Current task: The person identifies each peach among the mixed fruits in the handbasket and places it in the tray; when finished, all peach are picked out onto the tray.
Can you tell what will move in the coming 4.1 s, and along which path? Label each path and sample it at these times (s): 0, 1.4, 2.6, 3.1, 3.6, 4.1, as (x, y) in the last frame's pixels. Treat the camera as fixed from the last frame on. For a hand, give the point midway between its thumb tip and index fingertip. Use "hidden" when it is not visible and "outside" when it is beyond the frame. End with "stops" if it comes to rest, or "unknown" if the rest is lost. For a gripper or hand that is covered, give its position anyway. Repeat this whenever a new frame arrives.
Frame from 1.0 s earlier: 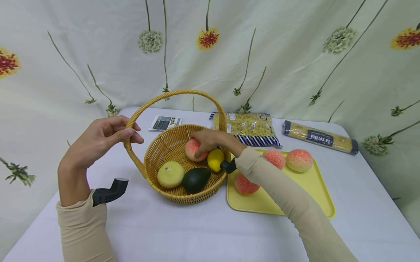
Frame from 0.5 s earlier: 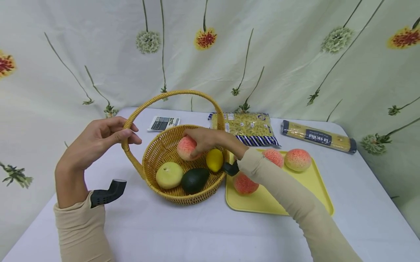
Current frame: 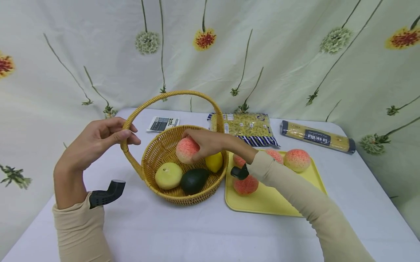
pink and cream peach: (188, 150) (220, 158) (256, 172) (268, 176) (274, 180) (276, 183)
right hand: (178, 149) (212, 157) (247, 171) (258, 175) (265, 180) (267, 182)

